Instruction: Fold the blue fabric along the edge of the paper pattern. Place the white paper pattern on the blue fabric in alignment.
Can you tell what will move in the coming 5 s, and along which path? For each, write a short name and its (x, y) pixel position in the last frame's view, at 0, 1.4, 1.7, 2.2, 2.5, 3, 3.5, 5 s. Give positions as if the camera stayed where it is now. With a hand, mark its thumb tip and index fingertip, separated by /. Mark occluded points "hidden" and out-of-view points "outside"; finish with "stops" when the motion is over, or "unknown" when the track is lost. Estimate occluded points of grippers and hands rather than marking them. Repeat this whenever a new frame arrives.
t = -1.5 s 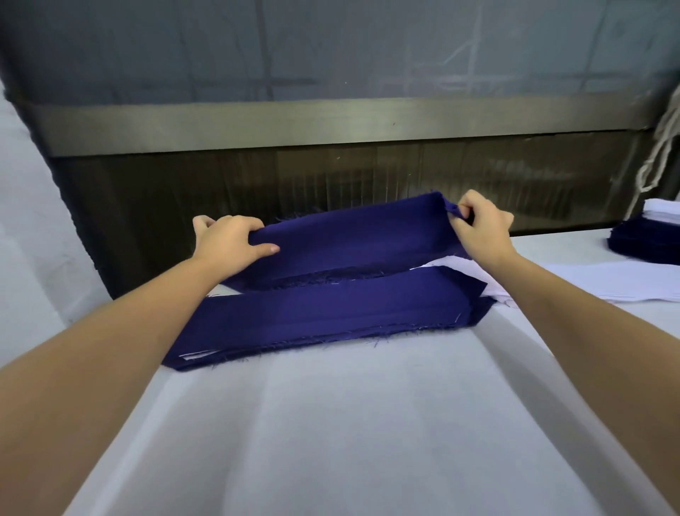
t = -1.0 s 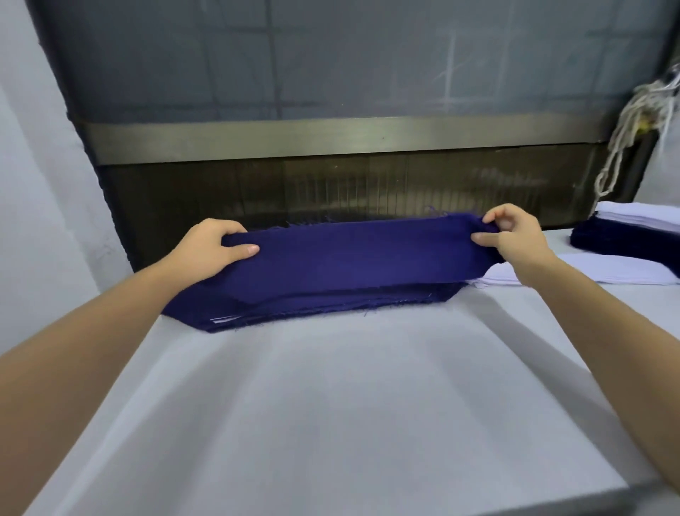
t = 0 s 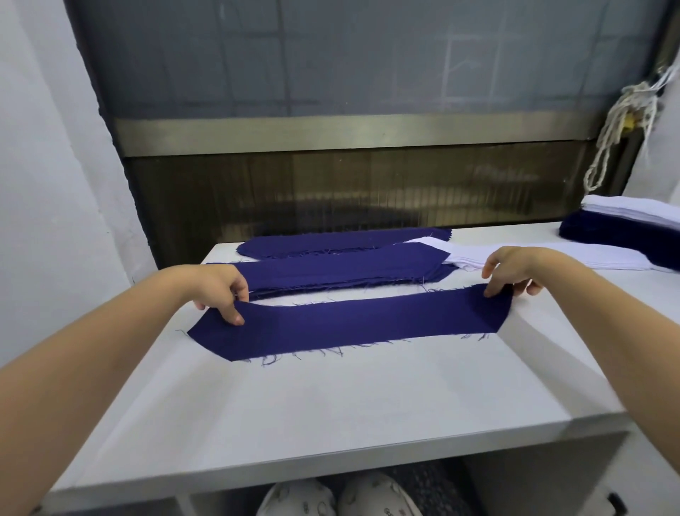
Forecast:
white paper pattern: (537, 254) (537, 254) (539, 250) (541, 250) (543, 248) (535, 246) (466, 238) (360, 275)
left hand: (240, 322)/(246, 311) (328, 271)/(324, 273) (349, 265)/(350, 266) (409, 241)/(409, 238) (435, 218)/(420, 208) (423, 208)/(437, 203) (388, 216)/(384, 208) (241, 284)/(262, 265)
right hand: (488, 295)/(488, 283) (457, 248)/(439, 251) (446, 244)/(439, 245) (456, 227)/(453, 227) (463, 218)/(460, 220) (474, 226)/(471, 215) (486, 236)/(491, 233) (513, 273)/(480, 260)

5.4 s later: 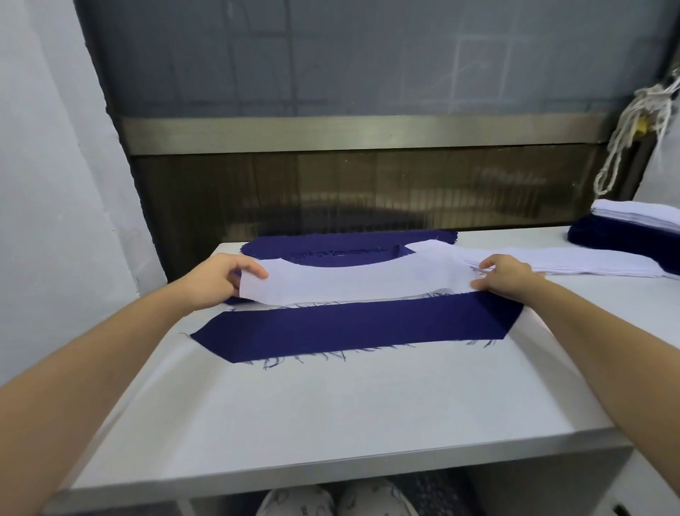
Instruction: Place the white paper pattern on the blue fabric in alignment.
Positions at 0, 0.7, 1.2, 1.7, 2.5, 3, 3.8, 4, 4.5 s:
white paper pattern: (361, 283) (367, 286) (357, 267) (360, 313) (360, 315) (359, 316) (359, 320) (368, 325) (368, 325)
left hand: (229, 287)/(266, 279) (251, 272)/(254, 272) (223, 255)/(227, 250) (233, 299)/(235, 306) (238, 316)/(240, 311) (232, 318)/(243, 312) (230, 321)/(249, 314) (246, 307)/(258, 311) (328, 265)/(337, 268)
right hand: (474, 285)/(481, 273) (510, 256)/(487, 250) (492, 248)/(493, 249) (486, 291)/(488, 290) (482, 300)/(483, 285) (483, 295)/(482, 280) (483, 293)/(478, 296) (480, 278)/(477, 274) (450, 260)/(432, 242)

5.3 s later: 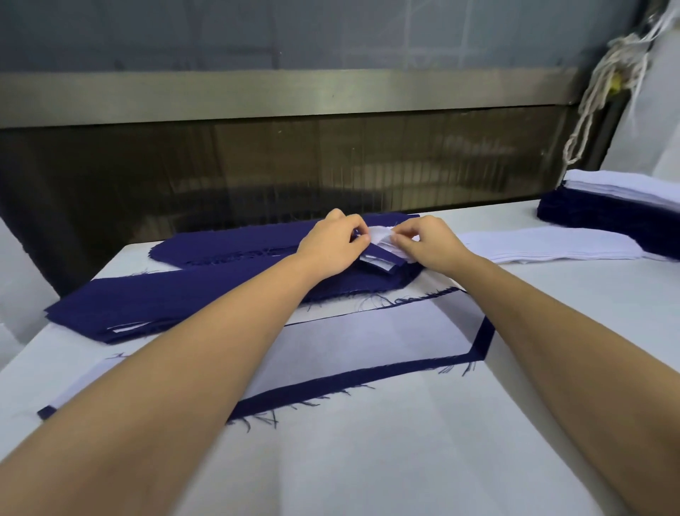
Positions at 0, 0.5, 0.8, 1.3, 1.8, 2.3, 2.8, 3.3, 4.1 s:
white paper pattern: (515, 244) (517, 243) (519, 242) (425, 235) (331, 242) (279, 264) (287, 300) (287, 355) (290, 358)
left hand: (367, 234)/(367, 235) (386, 212)/(386, 204) (376, 203)/(378, 210) (301, 212)/(303, 209) (187, 239)/(192, 231) (107, 259)/(108, 257) (106, 288)/(114, 293) (120, 353)/(100, 366) (113, 378)/(112, 382)
right hand: (392, 234)/(388, 240) (387, 223)/(390, 234) (400, 218)/(396, 218) (461, 233)/(447, 224) (489, 242)/(469, 235) (451, 231)/(444, 228) (473, 229)/(470, 238) (470, 289)/(486, 288) (453, 301)/(472, 305)

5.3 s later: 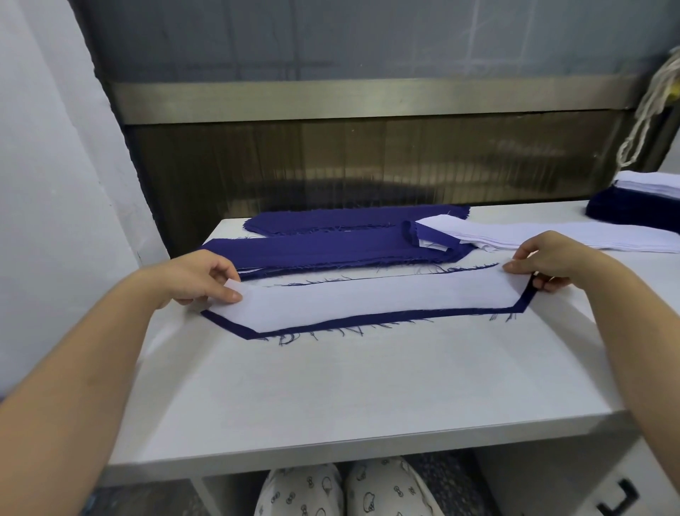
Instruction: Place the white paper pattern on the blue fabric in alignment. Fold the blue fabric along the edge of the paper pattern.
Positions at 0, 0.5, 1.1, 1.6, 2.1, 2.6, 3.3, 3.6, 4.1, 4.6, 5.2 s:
blue fabric strip: (356, 218) (356, 218) (356, 218) (356, 218) (356, 218) (359, 218) (360, 217) (360, 213) (362, 214) (363, 210) (371, 220)
left hand: (239, 299)/(237, 294) (241, 298)/(246, 286) (275, 260)/(279, 255) (310, 228)/(310, 227) (301, 215)/(291, 211) (302, 214)/(294, 221) (300, 217)/(296, 220) (296, 220)/(297, 217) (315, 212)/(304, 198) (290, 201)/(289, 202) (267, 213)/(267, 209)
right hand: (503, 270)/(517, 270) (506, 264)/(516, 263) (407, 233)/(398, 217) (426, 214)/(428, 209) (437, 215)/(441, 212) (439, 214)/(440, 213) (439, 212)/(436, 208) (433, 207)/(429, 202) (423, 196)/(421, 192) (449, 187)/(454, 181) (493, 195)/(505, 193)

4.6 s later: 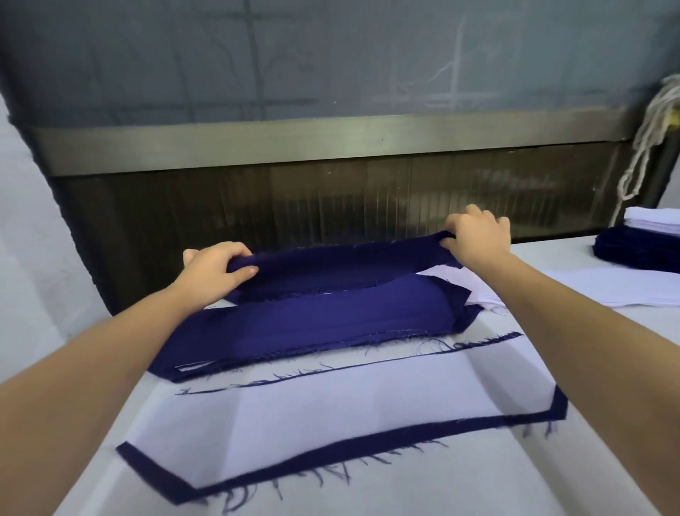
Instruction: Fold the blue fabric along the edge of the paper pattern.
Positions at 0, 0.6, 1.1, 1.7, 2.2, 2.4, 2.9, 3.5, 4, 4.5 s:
blue fabric strip: (345, 266) (355, 294) (369, 348) (361, 404) (359, 407) (359, 408) (358, 399) (341, 322) (314, 315) (317, 314)
left hand: (255, 261)/(254, 263) (218, 290)/(217, 286) (202, 322)/(208, 323) (209, 394)/(213, 384) (205, 408)/(205, 385) (202, 411)/(207, 386) (197, 396)/(197, 394) (184, 311)/(188, 296) (170, 315)/(182, 301) (191, 303)/(215, 295)
right hand: (444, 235)/(449, 227) (501, 252)/(518, 252) (513, 286)/(520, 289) (505, 340)/(515, 335) (500, 340)/(520, 331) (501, 341)/(533, 340) (505, 329)/(515, 328) (482, 279)/(484, 264) (429, 279)/(431, 262) (438, 257)/(434, 254)

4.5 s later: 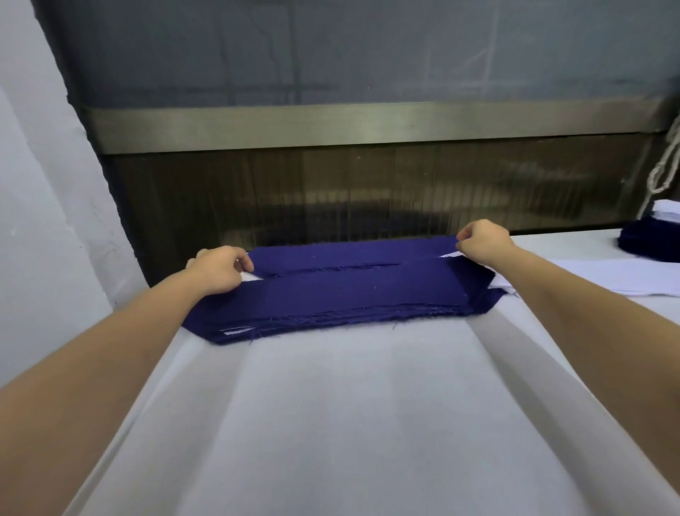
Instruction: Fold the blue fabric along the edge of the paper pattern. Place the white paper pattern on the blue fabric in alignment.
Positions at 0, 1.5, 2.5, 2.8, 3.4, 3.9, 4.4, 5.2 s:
blue fabric strip: (351, 254) (358, 250) (371, 232) (392, 288) (395, 368) stops
left hand: (228, 276)/(250, 270) (294, 249)/(294, 243) (265, 224)/(263, 225) (271, 271)/(274, 277) (260, 362)/(254, 351) (268, 345)/(270, 323) (354, 290)/(350, 284) (363, 291)/(365, 280)
right hand: (463, 242)/(459, 240) (439, 244)/(434, 243) (473, 212)/(484, 216) (512, 267)/(520, 263) (544, 333)/(537, 320) (515, 287)/(514, 268) (486, 281)/(484, 269) (529, 250)/(525, 268)

